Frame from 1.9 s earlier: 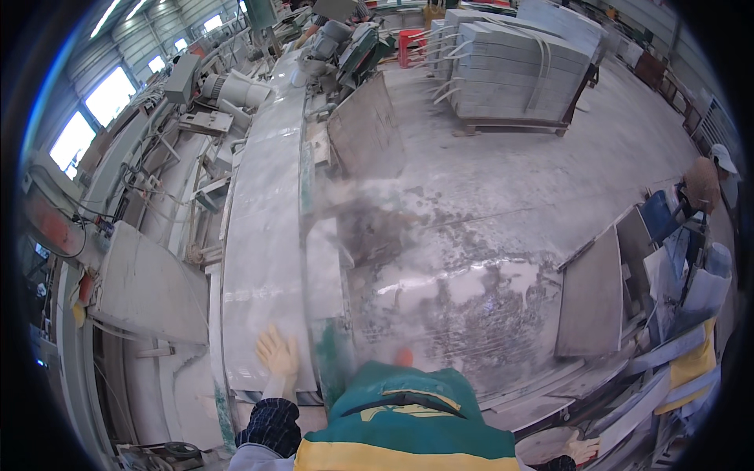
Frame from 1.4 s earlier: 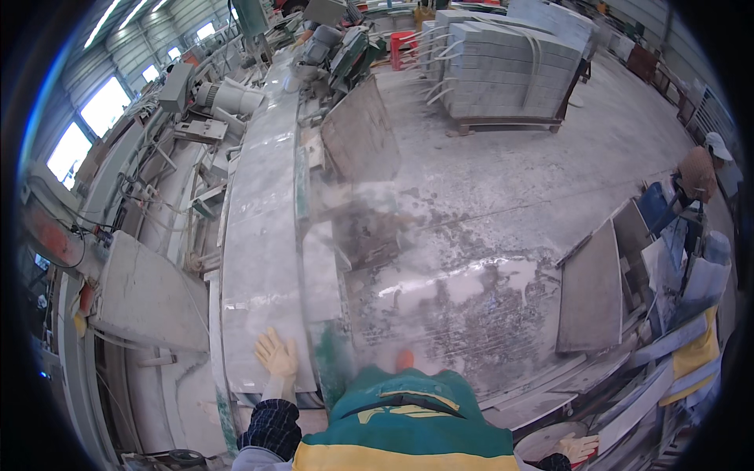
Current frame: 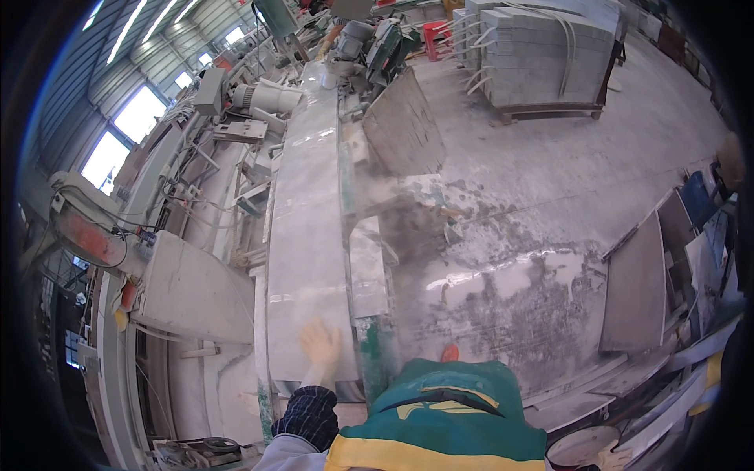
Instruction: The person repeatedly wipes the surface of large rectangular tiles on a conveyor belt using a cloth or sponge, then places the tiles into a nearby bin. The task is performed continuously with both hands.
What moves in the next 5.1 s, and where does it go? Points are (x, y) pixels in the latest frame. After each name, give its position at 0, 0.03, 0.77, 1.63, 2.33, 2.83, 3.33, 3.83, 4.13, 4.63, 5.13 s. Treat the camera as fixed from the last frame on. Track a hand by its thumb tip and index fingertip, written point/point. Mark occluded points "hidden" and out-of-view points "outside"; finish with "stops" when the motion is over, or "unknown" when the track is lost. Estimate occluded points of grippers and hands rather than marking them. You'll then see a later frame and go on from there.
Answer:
light grey rectangular stone tile: (313, 361) (313, 362) (313, 360) (312, 356) (298, 337) stops
light grey rectangular stone tile: hidden hidden hidden hidden (562, 322) (328, 355) (327, 385) (327, 384) (326, 384) (326, 382) (321, 378)
left hand: (338, 330)/(315, 318) (338, 330)/(314, 318) (338, 328)/(314, 316) (340, 325)/(315, 312) (419, 297)/(414, 282) (317, 358)/(313, 347) (311, 394)/(318, 391) (308, 392)/(314, 390) (308, 392)/(314, 387) (309, 388)/(317, 388) (318, 375)/(300, 372)
right hand: (620, 441)/(630, 450) (619, 441)/(630, 450) (611, 444)/(622, 453) (620, 448)/(617, 449) (551, 359)/(565, 334) (435, 346)/(426, 316) (495, 331)/(495, 314) (496, 339)/(496, 325) (498, 342)/(500, 327) (500, 343)/(502, 330) (517, 353)/(519, 341)

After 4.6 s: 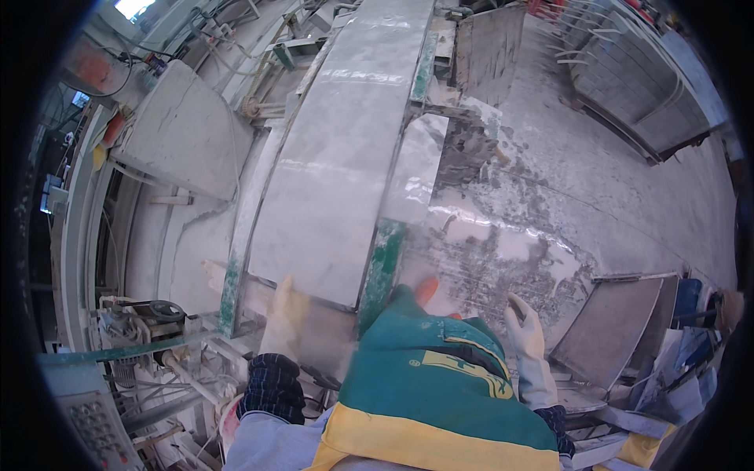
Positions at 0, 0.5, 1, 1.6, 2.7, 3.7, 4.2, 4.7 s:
light grey rectangular stone tile: (305, 273) (305, 269) (305, 265) hidden hidden (307, 251) (309, 250) (310, 240)
light grey rectangular stone tile: hidden hidden hidden hidden hidden hidden (547, 461) (533, 274)
left hand: (285, 274)/(293, 277) (304, 265)/(284, 254) (331, 243)/(309, 219) unknown
right hand: (510, 310)/(513, 297) (510, 324)/(514, 313) (568, 418)/(579, 418) (543, 444)/(545, 463) (539, 447)/(543, 461) (536, 452)/(538, 459) (557, 441)/(553, 437) (511, 323)/(536, 292)

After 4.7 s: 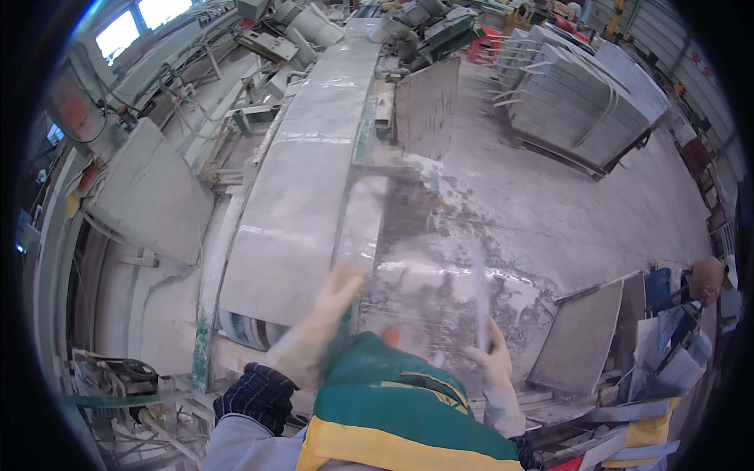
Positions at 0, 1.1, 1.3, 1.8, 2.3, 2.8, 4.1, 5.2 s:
light grey rectangular stone tile: (481, 304) (265, 344) (265, 343) (268, 338) (269, 334) (270, 328) (268, 323) (269, 318)
left hand: (353, 280)/(345, 262) (251, 346)/(266, 353) (252, 342)/(268, 351) (262, 344)/(271, 334) (276, 349)/(262, 331) (283, 314)/(261, 291) (281, 296)/(277, 271) (291, 303)/(265, 279)
right hand: (467, 351)/(488, 320) (467, 334)/(471, 318) (467, 337)/(471, 321) (464, 340)/(468, 324) (453, 343)/(456, 328) (466, 351)/(470, 339) (507, 390)/(512, 387) (538, 455)/(554, 470)

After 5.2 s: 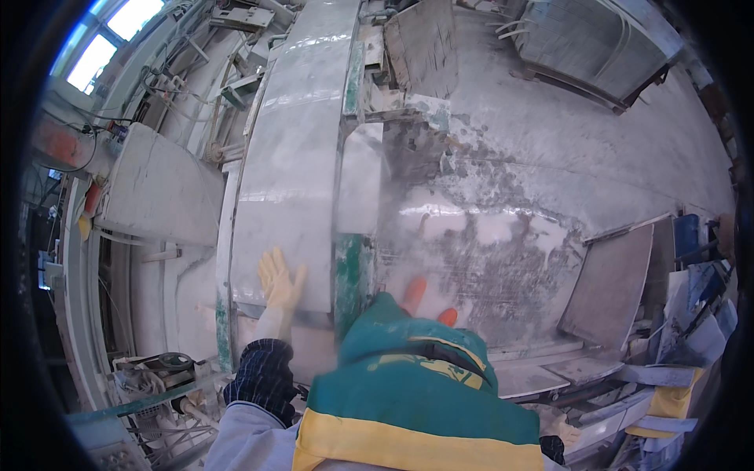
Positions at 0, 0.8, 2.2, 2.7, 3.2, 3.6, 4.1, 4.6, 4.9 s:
light grey rectangular stone tile: (282, 288) hidden (283, 278) (268, 265) stops
light grey rectangular stone tile: hidden hidden (597, 337) (348, 263) (293, 315) (291, 311) (289, 308) stops
right hand: (566, 414)/(580, 432) (564, 428)/(578, 436) (568, 347)/(575, 344) (382, 299)/(371, 249) (445, 274)/(447, 247) (459, 285)/(462, 261) stops

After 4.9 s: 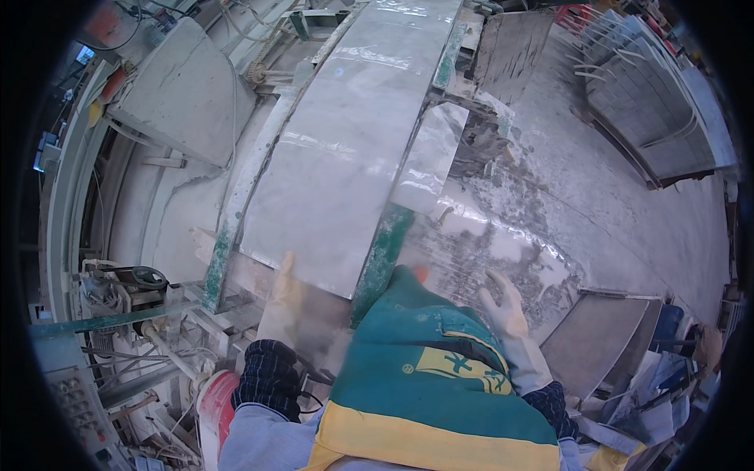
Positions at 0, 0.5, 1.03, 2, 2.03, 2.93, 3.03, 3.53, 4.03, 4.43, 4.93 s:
light grey rectangular stone tile: (299, 257) (297, 255) (298, 253) (301, 240) (301, 241) (298, 230) (298, 231) (300, 229) (301, 227) (304, 226) (308, 224)
left hand: (288, 252)/(303, 253) (288, 249)/(301, 248) (287, 245)/(298, 244) (325, 237)/(308, 212) (330, 235)/(312, 208) (336, 220)/(314, 191) (336, 221)/(314, 191) (338, 220)/(316, 192) (342, 218)/(318, 191) (347, 209)/(326, 182) (356, 201)/(337, 174)
right hand: (485, 291)/(492, 273) (479, 291)/(484, 271) (476, 285)/(481, 267) (535, 375)/(541, 371) (538, 385)/(545, 383) (509, 452)/(513, 459) (510, 453)/(513, 460) (506, 453)/(511, 461) (511, 444)/(518, 451) (520, 437)/(527, 446) (547, 406)/(550, 419)

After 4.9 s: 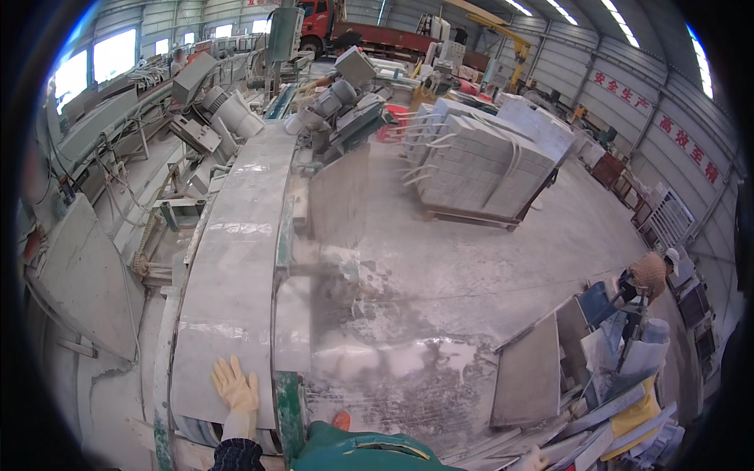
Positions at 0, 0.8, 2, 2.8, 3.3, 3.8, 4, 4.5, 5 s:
light grey rectangular stone tile: (223, 404) (198, 399) hidden hidden hidden hidden hidden hidden hidden
light grey rectangular stone tile: hidden (256, 395) (231, 434) (229, 427) (227, 428) (224, 426) (223, 422) stops
left hand: (252, 377)/(230, 358) (244, 398)/(247, 387) (244, 452)/(223, 431) (226, 429)/(218, 440) (250, 403)/(224, 380) (247, 402)/(220, 377) (246, 401)/(220, 376) stops
right hand: (528, 443)/(541, 447) (346, 412)/(331, 387) (426, 417)/(425, 411) (432, 425)/(430, 422) (438, 436)/(437, 433) (451, 439)/(451, 435) (508, 435)/(518, 429) outside outside

